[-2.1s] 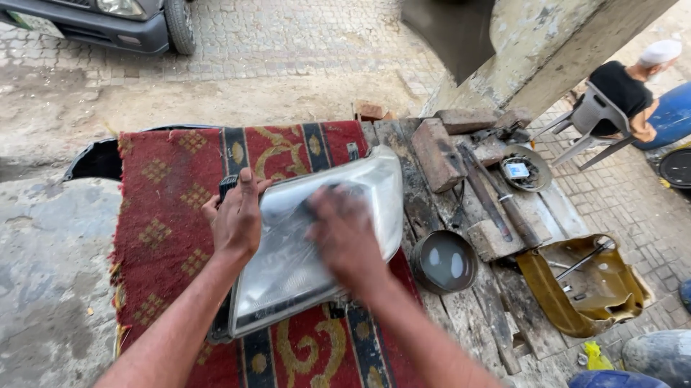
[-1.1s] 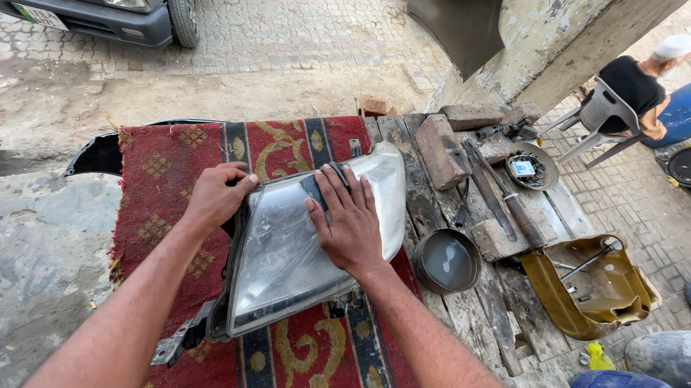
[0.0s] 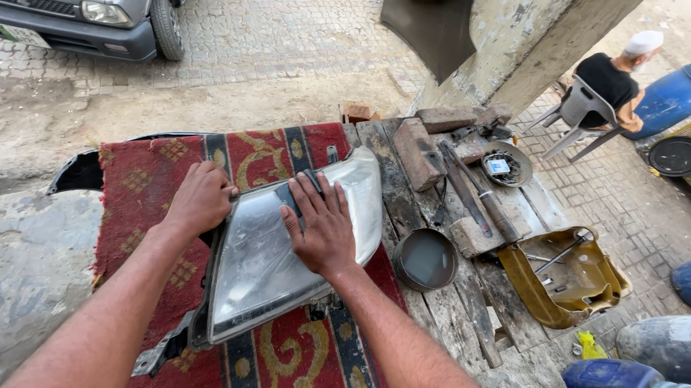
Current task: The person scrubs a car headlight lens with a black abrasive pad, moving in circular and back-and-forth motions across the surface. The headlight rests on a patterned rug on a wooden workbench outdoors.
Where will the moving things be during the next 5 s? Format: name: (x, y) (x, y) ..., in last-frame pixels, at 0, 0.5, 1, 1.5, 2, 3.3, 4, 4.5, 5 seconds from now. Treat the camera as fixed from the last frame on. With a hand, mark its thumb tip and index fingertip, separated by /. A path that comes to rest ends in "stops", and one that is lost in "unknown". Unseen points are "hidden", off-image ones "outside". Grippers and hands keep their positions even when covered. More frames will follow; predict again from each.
black abrasive pad: (302, 192) (298, 194) (301, 192) (283, 191) (294, 213) (324, 184) (333, 215) (317, 233) (313, 203)
left hand: (237, 191)/(230, 195) (227, 189)/(219, 197) (221, 189)/(213, 216) (220, 187)/(214, 207) (217, 194)/(209, 206) (224, 201)/(207, 209) (223, 202)/(207, 209) (222, 199)/(205, 212) (226, 203)/(205, 215)
right hand: (281, 210)/(290, 180) (282, 214)/(288, 182) (282, 214)/(289, 180) (247, 210)/(271, 178) (273, 247)/(278, 204) (305, 199)/(318, 174) (315, 242)/(323, 201) (290, 276)/(309, 213) (284, 231)/(297, 189)

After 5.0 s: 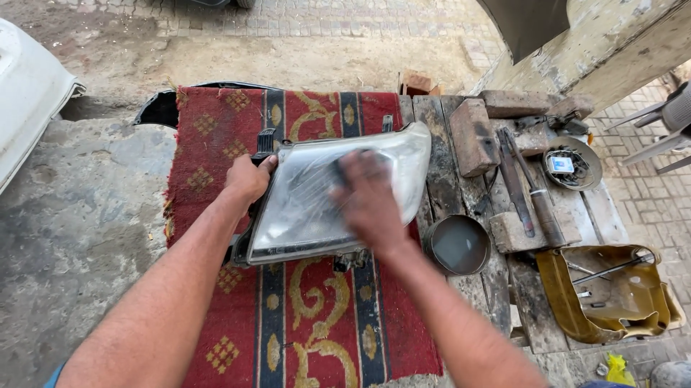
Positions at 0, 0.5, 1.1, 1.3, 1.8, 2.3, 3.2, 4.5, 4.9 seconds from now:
black abrasive pad: (354, 170) (366, 148) (400, 163) (334, 211) (396, 203) (327, 237) (389, 151) (357, 150) (331, 157)
right hand: (323, 191)/(341, 154) (334, 158)/(355, 139) (375, 171)/(398, 145) (302, 252)/(323, 203) (361, 222)/(398, 188) (290, 286)/(322, 230) (363, 153)/(377, 136) (338, 154)/(349, 141) (313, 163)/(315, 164)

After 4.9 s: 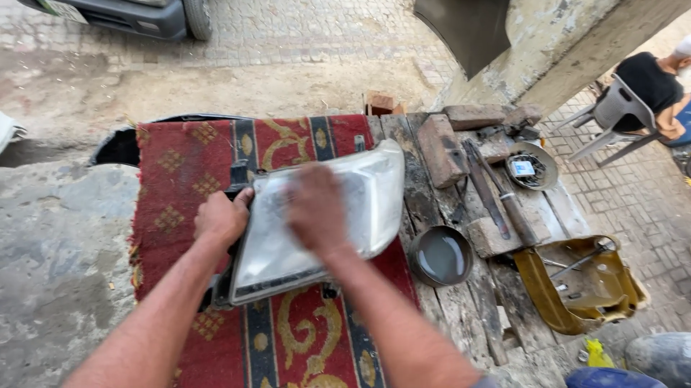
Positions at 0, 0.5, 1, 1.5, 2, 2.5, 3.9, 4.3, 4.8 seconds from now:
black abrasive pad: (307, 183) (341, 173) (380, 157) (316, 228) (373, 225) (291, 282) (235, 289) (280, 280) (259, 271)
right hand: (289, 192)/(290, 192) (329, 183)/(327, 166) (365, 160)/(360, 157) (294, 281)/(310, 225) (340, 256)/(373, 216) (250, 346)/(282, 281) (210, 364)/(223, 292) (266, 342)/(270, 287) (248, 332)/(247, 281)

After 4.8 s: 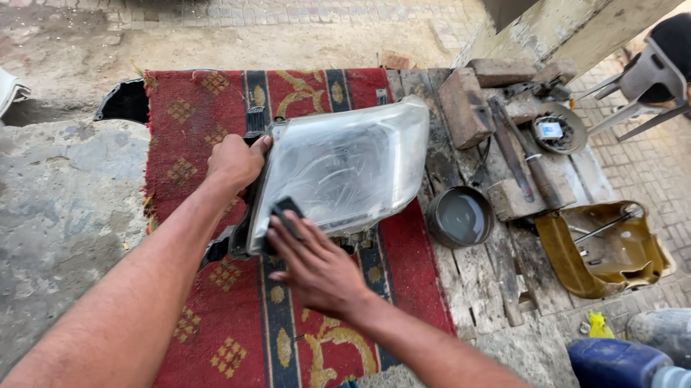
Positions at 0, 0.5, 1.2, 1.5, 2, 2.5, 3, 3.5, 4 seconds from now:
black abrasive pad: (282, 222) (307, 228) (302, 228) (274, 233) (311, 230) (256, 225) (322, 217) (304, 205) (288, 221)
right hand: (271, 281)/(270, 230) (311, 278)/(295, 239) (314, 270)/(293, 240) (283, 274)/(262, 246) (315, 268)/(297, 241) (256, 267)/(239, 238) (330, 256)/(310, 226) (271, 262)/(292, 202) (274, 284)/(285, 221)

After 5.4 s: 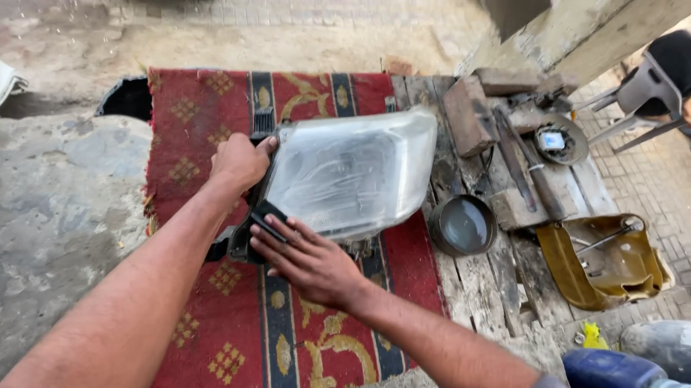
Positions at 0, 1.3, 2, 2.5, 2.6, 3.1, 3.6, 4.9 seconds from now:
black abrasive pad: (268, 227) (318, 228) (314, 233) (270, 228) (292, 222) (406, 171) (390, 219) (382, 156)
car headlight: (338, 181) (334, 181) (333, 182) (337, 180) (333, 178) (333, 181) (328, 183) (325, 186)
left hand: (277, 137)/(250, 151) (274, 138)/(246, 150) (280, 139)/(248, 150) (274, 136)/(247, 150) (276, 138)/(247, 150) (275, 135)/(247, 151) (268, 137)/(253, 159) (262, 142)/(255, 166)
right hand: (264, 274)/(247, 241) (322, 264)/(300, 241) (322, 270)/(298, 249) (274, 270)/(251, 245) (299, 265)/(278, 232) (373, 192)/(400, 159) (353, 239)/(386, 208) (383, 167)/(367, 142)

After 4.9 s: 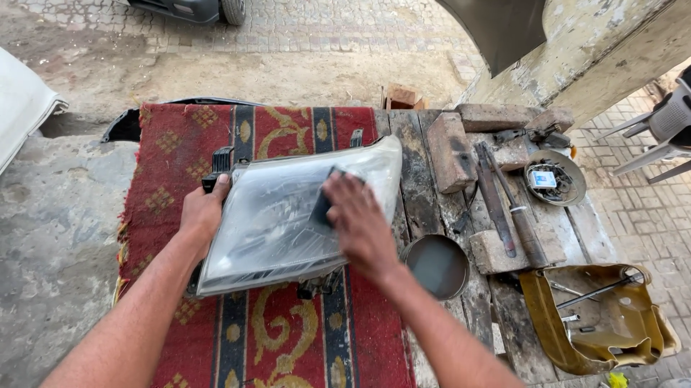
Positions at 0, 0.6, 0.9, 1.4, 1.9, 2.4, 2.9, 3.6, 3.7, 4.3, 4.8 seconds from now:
black abrasive pad: (335, 198) (301, 182) (311, 177) (321, 194) (352, 171) (339, 241) (382, 208) (375, 158) (341, 166) (352, 156) (283, 190)
right hand: (329, 211)/(325, 183) (296, 189)/(295, 166) (305, 178)/(301, 161) (319, 208)/(310, 179) (345, 180)/(354, 154) (333, 258)/(345, 225) (384, 210)/(398, 191) (370, 162)/(373, 144) (339, 179)/(333, 160) (346, 159)/(349, 143) (280, 206)/(276, 176)

